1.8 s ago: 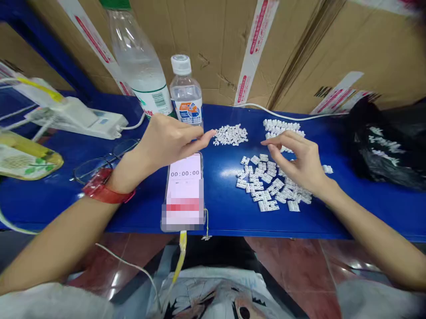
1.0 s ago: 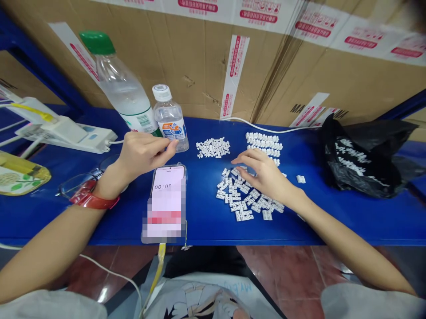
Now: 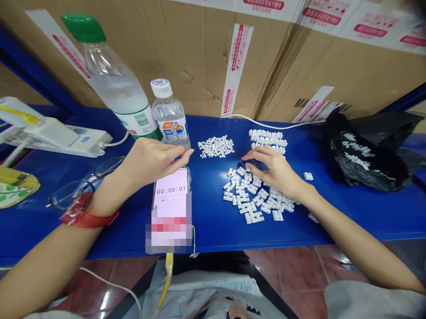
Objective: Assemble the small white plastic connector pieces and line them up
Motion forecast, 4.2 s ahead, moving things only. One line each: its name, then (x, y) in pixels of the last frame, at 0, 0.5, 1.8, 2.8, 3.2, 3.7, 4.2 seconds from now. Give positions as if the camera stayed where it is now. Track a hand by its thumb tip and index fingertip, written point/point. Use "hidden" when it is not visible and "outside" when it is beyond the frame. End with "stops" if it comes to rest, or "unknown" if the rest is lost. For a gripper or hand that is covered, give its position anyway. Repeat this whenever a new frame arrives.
white flat connector base: (241, 171) (241, 171) (241, 171) (217, 159) (208, 156) (206, 153) (212, 164)
left hand: (190, 151)/(171, 164) (202, 168)/(199, 166) (202, 164)/(197, 161) (216, 163)/(217, 172) (212, 163)/(215, 156) (210, 159)/(214, 150) (217, 170)/(216, 164)
right hand: (247, 164)/(241, 162) (245, 168)/(242, 166) (244, 172)/(239, 166) (221, 166)/(214, 160) (217, 161)/(210, 156) (233, 152)/(230, 154) (238, 156)/(234, 157)

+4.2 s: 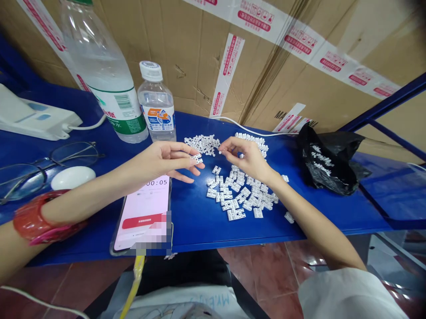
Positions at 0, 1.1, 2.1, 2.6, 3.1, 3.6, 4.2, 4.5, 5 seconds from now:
white flat connector base: (197, 159) (202, 166) (204, 168) (204, 171) (191, 143) (187, 137) (192, 145) (193, 147) (194, 150)
tiny white plastic insert: (220, 152) (207, 166) (204, 167) (204, 169) hidden hidden hidden hidden hidden
tiny white plastic insert: hidden hidden hidden hidden hidden hidden (203, 142) (198, 141) (194, 147)
left hand: (203, 162)/(202, 157) (206, 173)/(206, 170) (203, 175)/(207, 173) (203, 176)/(208, 177) (195, 149)/(196, 142) (190, 144)/(190, 139) (195, 150)/(195, 147) (196, 152)/(197, 148) (196, 154)/(200, 151)
right hand: (224, 153)/(220, 154) (212, 167)/(208, 171) (205, 172)/(202, 165) (204, 175)/(203, 173) (186, 139)/(193, 145) (218, 154)/(217, 157) (205, 144)/(205, 147) (203, 141)/(197, 145) (201, 148)/(197, 157)

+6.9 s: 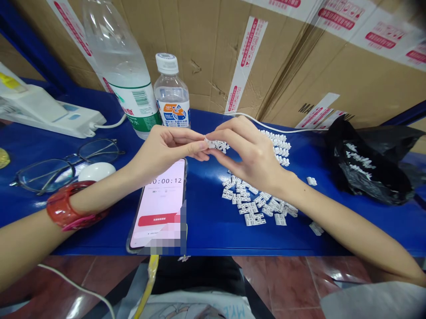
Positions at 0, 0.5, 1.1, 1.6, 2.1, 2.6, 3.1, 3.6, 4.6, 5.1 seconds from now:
white flat connector base: (210, 144) (208, 142) (203, 132) (207, 139) (217, 161) (301, 150) (291, 159) hidden hidden hidden
white flat connector base: (227, 183) (227, 183) (227, 183) (227, 183) (227, 183) (227, 183) (226, 181) (219, 183) (216, 142) (216, 144)
left hand: (208, 147)/(211, 144) (208, 148)/(208, 144) (207, 142)/(205, 132) (210, 147)/(210, 139) (211, 163)/(212, 157) (224, 184)/(227, 175) (225, 184)/(230, 183) (221, 188)/(221, 184) (220, 149)/(219, 140) (225, 151)/(219, 142)
right hand: (212, 147)/(206, 144) (213, 145)/(207, 142) (228, 149)/(223, 151) (212, 144)/(211, 143) (220, 165)/(210, 170) (298, 157)/(296, 155) (290, 162)/(288, 160) (231, 152)/(223, 158) (223, 139)/(215, 143) (222, 139)/(213, 142)

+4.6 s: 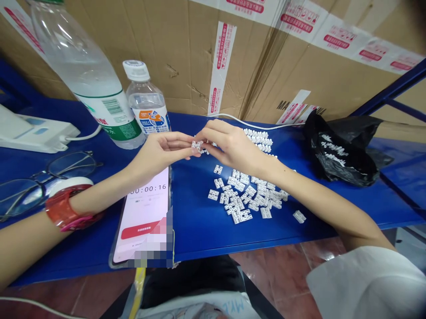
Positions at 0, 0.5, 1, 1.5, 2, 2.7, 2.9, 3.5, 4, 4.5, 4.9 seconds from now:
white flat connector base: (197, 146) (197, 148) (197, 150) (195, 146) (195, 146) (194, 147) (193, 148) (199, 165) (192, 138) (195, 143) (197, 144)
left hand: (201, 153)/(200, 144) (205, 154)/(199, 145) (205, 156)/(202, 154) (204, 154)/(204, 154) (204, 154)/(205, 153) (204, 151)/(202, 152) (203, 151)/(203, 152) (206, 172)/(199, 183) (196, 146)/(201, 135) (199, 150)/(199, 143) (199, 154)/(201, 146)
right hand: (203, 142)/(196, 146) (201, 143)/(194, 146) (200, 145)/(196, 151) (202, 143)/(195, 148) (203, 141)/(194, 147) (202, 143)/(191, 147) (200, 145)/(188, 149) (203, 166)/(194, 166) (204, 140)/(202, 141) (211, 150)/(207, 151) (203, 149)/(201, 149)

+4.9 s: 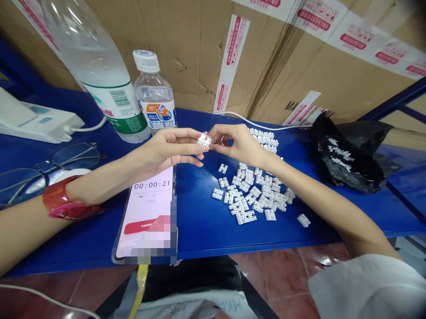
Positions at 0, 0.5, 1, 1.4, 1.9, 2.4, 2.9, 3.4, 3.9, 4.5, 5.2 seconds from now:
white flat connector base: (204, 140) (204, 139) (202, 139) (202, 140) (200, 138) (200, 133) (201, 139) (207, 146) (229, 136) (247, 144) hidden
white flat connector base: (223, 168) (223, 168) (223, 168) (223, 168) (223, 168) (223, 168) (223, 168) (223, 168) (223, 168) (223, 168) (211, 143)
left hand: (207, 151)/(208, 142) (208, 149)/(210, 144) (207, 147)/(206, 141) (208, 150)/(203, 144) (208, 142)/(206, 141) (204, 134)/(206, 136) (208, 141)/(207, 142) (210, 154)/(212, 150) (211, 152)/(214, 142) (208, 150)/(208, 145) (209, 141)/(207, 147)
right hand: (209, 146)/(207, 146) (208, 133)/(202, 134) (208, 135)/(204, 138) (209, 135)/(202, 141) (213, 134)/(197, 137) (210, 137)/(192, 129) (207, 143)/(193, 132) (206, 154)/(202, 146) (231, 140)/(227, 139) (241, 154)/(237, 149) (211, 147)/(210, 143)

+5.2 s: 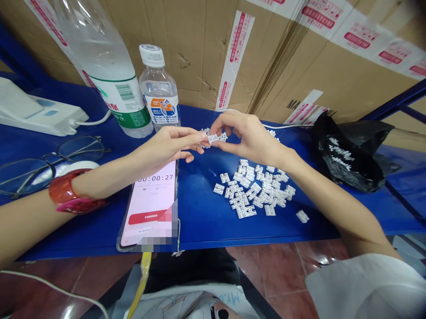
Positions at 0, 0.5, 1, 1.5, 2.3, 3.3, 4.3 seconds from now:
white flat connector base: (213, 138) (209, 132) (203, 125) (205, 129) (209, 138) stops
left hand: (212, 137)/(210, 143) (208, 133)/(215, 130) (202, 127)/(208, 118) (204, 131)/(212, 123) (210, 139)/(214, 136) (210, 143)/(215, 138) (212, 143)/(212, 138)
right hand: (213, 143)/(213, 139) (204, 136)/(208, 131) (225, 142)/(217, 143) (222, 145)/(219, 147) (213, 131)/(213, 137) (210, 142)/(197, 135) (209, 141)/(198, 135)

